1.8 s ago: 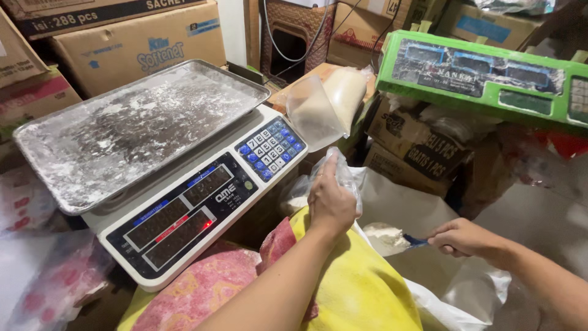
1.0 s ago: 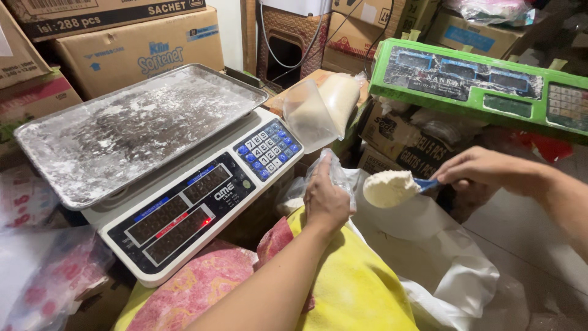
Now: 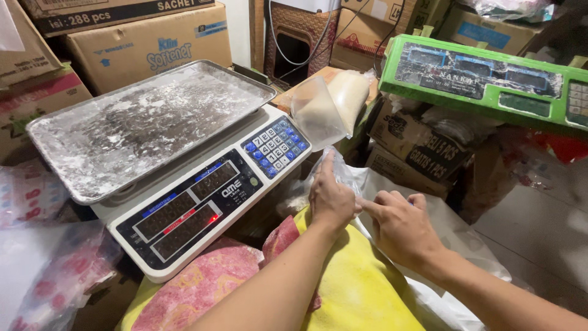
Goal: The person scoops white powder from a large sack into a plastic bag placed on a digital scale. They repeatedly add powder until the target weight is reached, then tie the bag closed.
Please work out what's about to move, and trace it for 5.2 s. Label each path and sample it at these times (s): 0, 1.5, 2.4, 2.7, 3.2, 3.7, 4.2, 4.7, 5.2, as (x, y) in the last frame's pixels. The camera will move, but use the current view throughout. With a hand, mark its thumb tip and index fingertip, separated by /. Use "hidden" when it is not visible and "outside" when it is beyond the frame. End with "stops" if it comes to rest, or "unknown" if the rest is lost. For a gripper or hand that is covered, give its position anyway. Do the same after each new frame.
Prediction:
blue plastic scoop: hidden (390, 256) (398, 276) (383, 247) (428, 176) (378, 89) outside (148, 13) (178, 24)
clear plastic bag of white powder: (331, 182) (336, 185) (336, 185) (333, 184) (338, 169) (340, 141) (235, 11) (159, 89) (151, 88)
left hand: (341, 184)/(328, 151) (335, 183)/(331, 154) (332, 184)/(331, 150) (328, 187)/(326, 152) (323, 146)/(334, 115) (326, 91)/(347, 68) outside (109, 6)/(137, 10) (111, 30)/outside
right hand: (374, 216)/(358, 206) (407, 267)/(408, 268) (388, 274)/(384, 280) (411, 246)/(404, 250) (472, 159)/(464, 163) (399, 64)/(394, 75) outside outside/(168, 5) (236, 20)/(224, 21)

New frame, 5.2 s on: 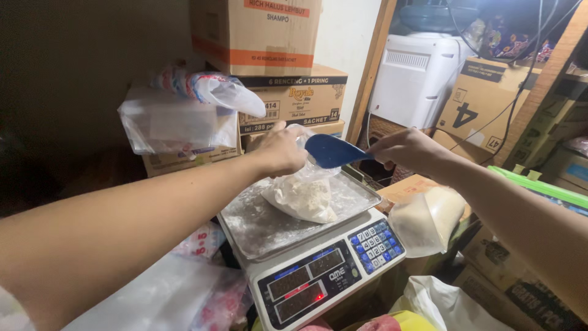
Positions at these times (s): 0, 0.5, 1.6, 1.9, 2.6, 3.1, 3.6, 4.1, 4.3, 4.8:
blue plastic scoop: (338, 152) (387, 186) outside outside outside outside outside outside outside (507, 229)
left hand: (300, 151)/(304, 129) (374, 170)/(361, 183) (410, 286)/(414, 282) (447, 293)/(439, 281) (431, 329)/(425, 316) outside/(414, 297) (440, 324)/(442, 298) (463, 273)/(454, 282) (460, 249)/(455, 255) (426, 167)/(425, 172)
right hand: (380, 157)/(369, 154) (433, 197)/(424, 197) outside outside outside outside outside outside outside (575, 224)/(570, 232)

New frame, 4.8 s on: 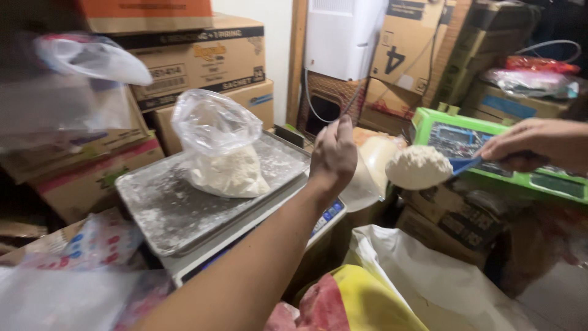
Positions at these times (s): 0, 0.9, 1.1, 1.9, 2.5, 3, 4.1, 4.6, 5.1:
blue plastic scoop: (432, 167) (238, 120) (235, 118) (283, 101) (382, 157) (433, 266) (424, 295) (423, 304) (422, 312)
left hand: (343, 118)/(347, 124) (195, 118)/(139, 74) (195, 109)/(129, 65) (229, 87)/(187, 42) (347, 143)/(339, 122) (392, 204)/(383, 194) outside outside outside
right hand: (487, 152)/(484, 160) (254, 102)/(258, 107) (261, 116)/(255, 117) (328, 107)/(327, 102) (430, 164)/(423, 161) (472, 271)/(469, 265) outside outside outside

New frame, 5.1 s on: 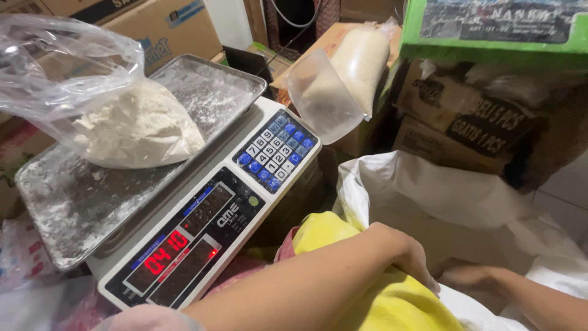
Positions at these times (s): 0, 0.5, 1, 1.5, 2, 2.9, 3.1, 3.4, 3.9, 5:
blue plastic scoop: (430, 239) (429, 249) (434, 206) (430, 143) outside (59, 32) (76, 9) (174, 47) (374, 131) (428, 257)
clear plastic bag of white powder: (112, 103) (112, 103) (112, 103) (112, 103) (112, 103) (108, 116) (98, 121) (110, 114) stops
left hand: (437, 295)/(411, 281) (401, 159)/(394, 178) (391, 142)/(378, 140) (332, 89)/(331, 102) (57, 37)/outside outside outside outside (299, 112)/(303, 95) (413, 285)/(393, 258)
right hand: (437, 286)/(429, 290) (459, 249)/(456, 245) (485, 198)/(478, 200) (489, 117)/(491, 124) outside (137, 45)/(133, 37) (148, 32)/(150, 24) (247, 63)/(247, 64) (440, 122)/(435, 132) (425, 260)/(432, 267)

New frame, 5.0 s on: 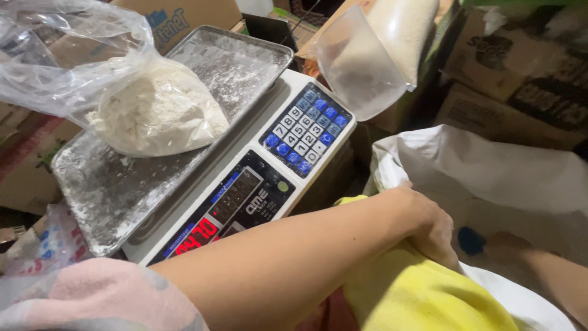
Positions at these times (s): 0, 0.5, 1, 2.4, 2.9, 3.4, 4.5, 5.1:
blue plastic scoop: (471, 241) (466, 250) (476, 216) outside outside (36, 51) (460, 112) (477, 233)
clear plastic bag of white powder: (133, 90) (133, 90) (133, 90) (133, 90) (125, 99) (151, 87) (139, 93) (139, 93)
left hand: (464, 281)/(437, 247) (457, 282)/(438, 251) (476, 271)/(452, 246) outside outside/(50, 106) (12, 71)/(116, 110) (287, 44)/(311, 64) (407, 85)/(394, 93)
right hand: (468, 244)/(475, 252) (459, 248)/(462, 253) (506, 217)/(489, 219) outside outside (107, 48)/(95, 40) (579, 121)/(549, 127) (525, 243)/(512, 238)

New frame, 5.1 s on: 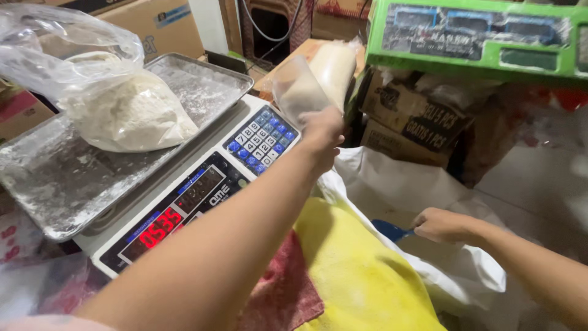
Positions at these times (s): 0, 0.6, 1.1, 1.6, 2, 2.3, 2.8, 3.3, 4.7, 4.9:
blue plastic scoop: (391, 230) (374, 237) (385, 224) (376, 235) (360, 240) (367, 241) (375, 233) (395, 201) (101, 3) (96, 22)
clear plastic bag of white powder: (106, 90) (106, 90) (106, 90) (106, 90) (106, 90) (106, 90) (106, 90) (106, 90) (139, 94) (142, 97)
left hand: (336, 111)/(328, 117) (364, 174)/(363, 170) (344, 184)/(343, 163) (344, 208)/(329, 189) (346, 209)/(329, 182) (345, 209)/(327, 181) (349, 204)/(333, 181) (347, 151)/(334, 151) (1, 55)/(20, 90) (20, 34)/(48, 66)
right hand: (421, 232)/(414, 232) (386, 242)/(386, 244) (392, 233)/(397, 233) (386, 242)/(389, 245) (367, 241)/(368, 247) (375, 246)/(363, 246) (388, 232)/(385, 235) (427, 194)/(427, 195) outside outside

